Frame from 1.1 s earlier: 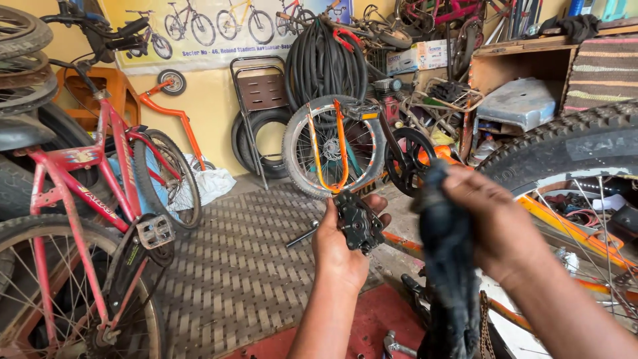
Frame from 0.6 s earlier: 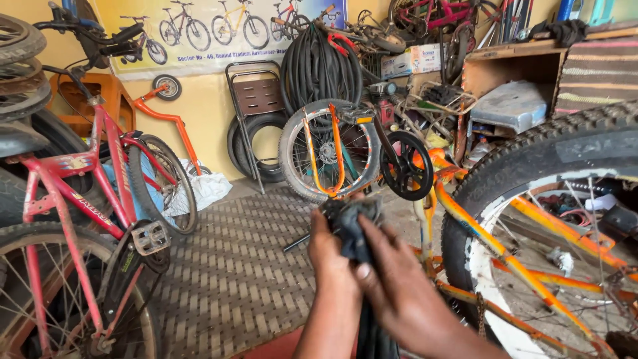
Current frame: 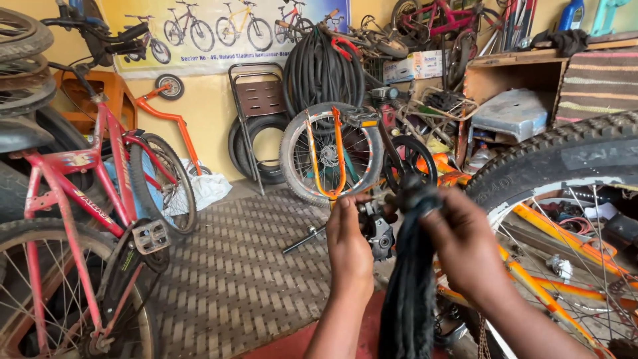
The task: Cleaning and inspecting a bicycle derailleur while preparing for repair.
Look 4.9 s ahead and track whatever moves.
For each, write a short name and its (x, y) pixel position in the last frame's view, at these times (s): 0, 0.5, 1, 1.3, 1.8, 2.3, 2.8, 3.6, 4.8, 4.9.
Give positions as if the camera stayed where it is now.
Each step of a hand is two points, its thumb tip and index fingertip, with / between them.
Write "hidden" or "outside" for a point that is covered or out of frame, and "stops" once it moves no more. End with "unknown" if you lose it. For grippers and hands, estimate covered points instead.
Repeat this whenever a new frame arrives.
small black metal bicycle part (derailleur or brake caliper): (375, 230) (400, 241) (366, 215) (370, 232) (368, 220) (373, 239) (366, 227) (371, 244) (362, 234) (366, 235)
dark cleaning rag: (411, 274) (418, 292) (411, 268) (420, 263) (395, 287) (408, 272) (388, 295) (410, 296) (392, 294) (397, 293)
left hand: (343, 201)/(366, 199) (387, 214)/(373, 178) (388, 216)/(372, 197) (341, 205)/(360, 199) (347, 208)/(373, 215) (352, 200)/(383, 211) (343, 200)/(365, 207) (356, 210)/(368, 209) (333, 203)/(355, 206) (338, 202)/(357, 199)
right hand: (418, 218)/(413, 205) (404, 226)/(409, 220) (418, 210)/(414, 218) (407, 215)/(407, 195) (382, 250)/(379, 237) (412, 226)/(394, 220) (379, 269)/(381, 254) (402, 258)/(397, 257) (377, 248)/(380, 249) (381, 243)/(386, 249)

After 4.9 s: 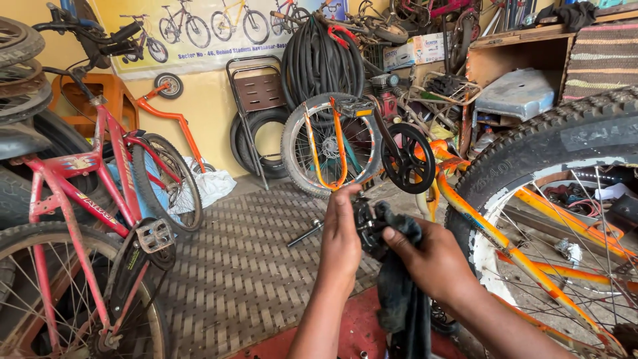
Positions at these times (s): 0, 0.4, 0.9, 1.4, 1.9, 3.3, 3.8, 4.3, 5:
small black metal bicycle part (derailleur or brake caliper): (368, 226) (366, 226) (373, 233) (366, 230) (342, 221) (357, 239) (344, 229) (338, 226) (336, 223)
dark cleaning rag: (402, 284) (403, 280) (428, 264) (431, 257) (441, 254) (389, 290) (378, 288) (389, 284) (399, 280)
left hand: (338, 194)/(358, 190) (340, 204)/(357, 202) (350, 197)/(370, 202) (334, 195)/(371, 207) (305, 201)/(340, 195) (331, 204)/(351, 202) (317, 207)/(333, 203) (315, 209)/(336, 207) (308, 209)/(329, 205)
right hand: (384, 235)/(390, 240) (393, 225)/(394, 226) (409, 209)/(406, 207) (419, 201)/(414, 203) (434, 192)/(427, 197) (391, 266)/(368, 217) (382, 271)/(361, 218) (398, 228)/(381, 215) (392, 232)/(387, 223)

